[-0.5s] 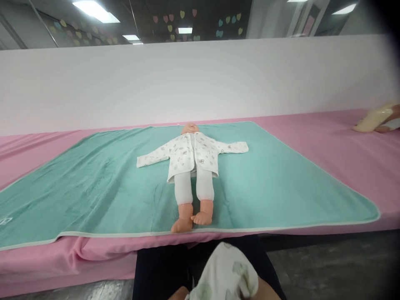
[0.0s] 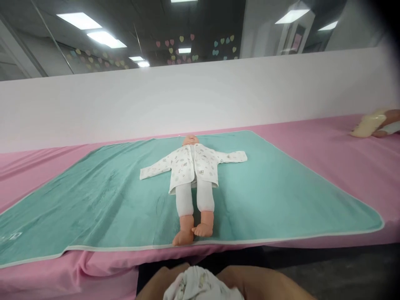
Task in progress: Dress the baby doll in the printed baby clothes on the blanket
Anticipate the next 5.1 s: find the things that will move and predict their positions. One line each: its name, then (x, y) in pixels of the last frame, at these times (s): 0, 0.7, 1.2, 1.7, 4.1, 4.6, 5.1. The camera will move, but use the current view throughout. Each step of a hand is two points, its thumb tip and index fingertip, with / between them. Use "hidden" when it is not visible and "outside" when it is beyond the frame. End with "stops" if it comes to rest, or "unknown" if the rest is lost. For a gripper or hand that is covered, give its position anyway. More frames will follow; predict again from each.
white printed baby pants: hidden (209, 259) (208, 240) (210, 232) (205, 206) stops

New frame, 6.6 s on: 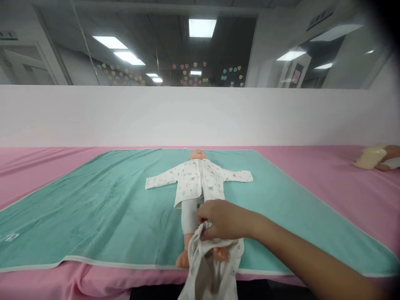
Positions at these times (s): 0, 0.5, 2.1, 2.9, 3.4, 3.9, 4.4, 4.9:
white printed baby pants: (209, 262) (206, 256) (182, 242) (182, 223) (193, 222) (190, 220) stops
left hand: (215, 233)/(215, 234) (186, 260)/(184, 239) (176, 193)/(173, 203) (176, 186)/(184, 192) (176, 186)/(185, 189) (185, 203)/(190, 200) (179, 188)/(187, 188) (175, 189)/(183, 187)
right hand: (204, 234)/(206, 228) (209, 219)/(203, 213) (181, 220)/(184, 216) (186, 212)/(179, 208) (186, 210)/(177, 206) (189, 190)/(181, 192) (188, 204)/(180, 204) (188, 219)/(179, 216)

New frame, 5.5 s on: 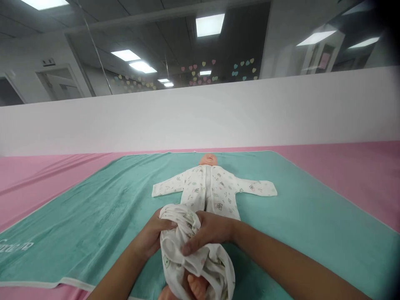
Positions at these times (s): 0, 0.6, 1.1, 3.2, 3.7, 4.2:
white printed baby pants: (193, 250) (193, 254) (206, 268) (184, 270) (195, 258) (204, 261)
left hand: (179, 224)/(187, 211) (184, 237)/(181, 200) (201, 265)/(194, 205) unknown
right hand: (187, 254)/(181, 240) (183, 238)/(182, 235) (198, 259)/(185, 249) (184, 255)/(175, 247) (197, 228)/(190, 225) (199, 229)/(195, 221)

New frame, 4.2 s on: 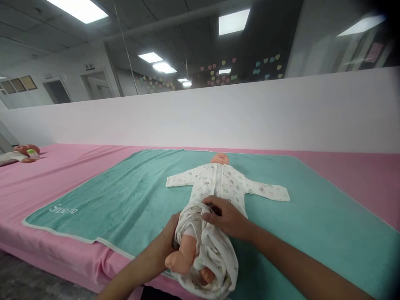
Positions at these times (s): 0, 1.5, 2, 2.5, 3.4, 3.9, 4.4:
white printed baby pants: (208, 246) (205, 240) (205, 240) (205, 240) (220, 255) (221, 246) (221, 242)
left hand: (193, 234)/(193, 214) (195, 183)/(199, 185) unknown
right hand: (205, 216)/(203, 210) (234, 201)/(228, 189) (232, 196)/(233, 185) (240, 190)/(238, 185) (220, 243)/(222, 236) (228, 210)/(226, 204) (229, 205)/(224, 188)

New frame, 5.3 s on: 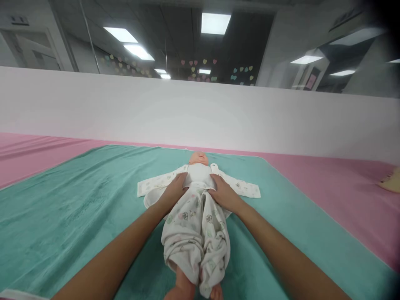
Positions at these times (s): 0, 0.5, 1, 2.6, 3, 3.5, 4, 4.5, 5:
white printed baby pants: (197, 229) (197, 219) (206, 215) (205, 222) (205, 225) (206, 223) (203, 220) stops
left hand: (186, 187)/(188, 174) (186, 177)/(191, 174) (187, 171)/(186, 171) (192, 187)/(193, 190) (195, 188)/(200, 184) (188, 186)/(189, 185) (186, 174)/(188, 173) (179, 170)/(183, 175) (188, 172)/(189, 173)
right hand: (211, 188)/(210, 175) (209, 179)/(204, 174) (205, 167)/(209, 169) (216, 185)/(211, 188) (214, 190)/(209, 183) (221, 181)/(219, 181) (220, 173)/(218, 176) (212, 167)/(214, 174) (199, 164)/(201, 169)

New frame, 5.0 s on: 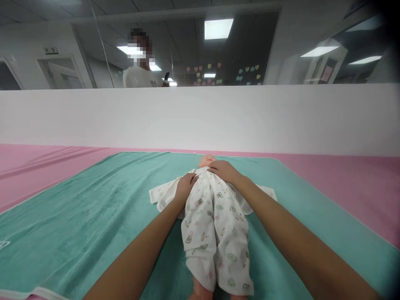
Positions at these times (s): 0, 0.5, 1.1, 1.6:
left hand: (197, 177)/(199, 178) (192, 180)/(192, 181) (199, 190)/(200, 188) (203, 187)/(205, 187)

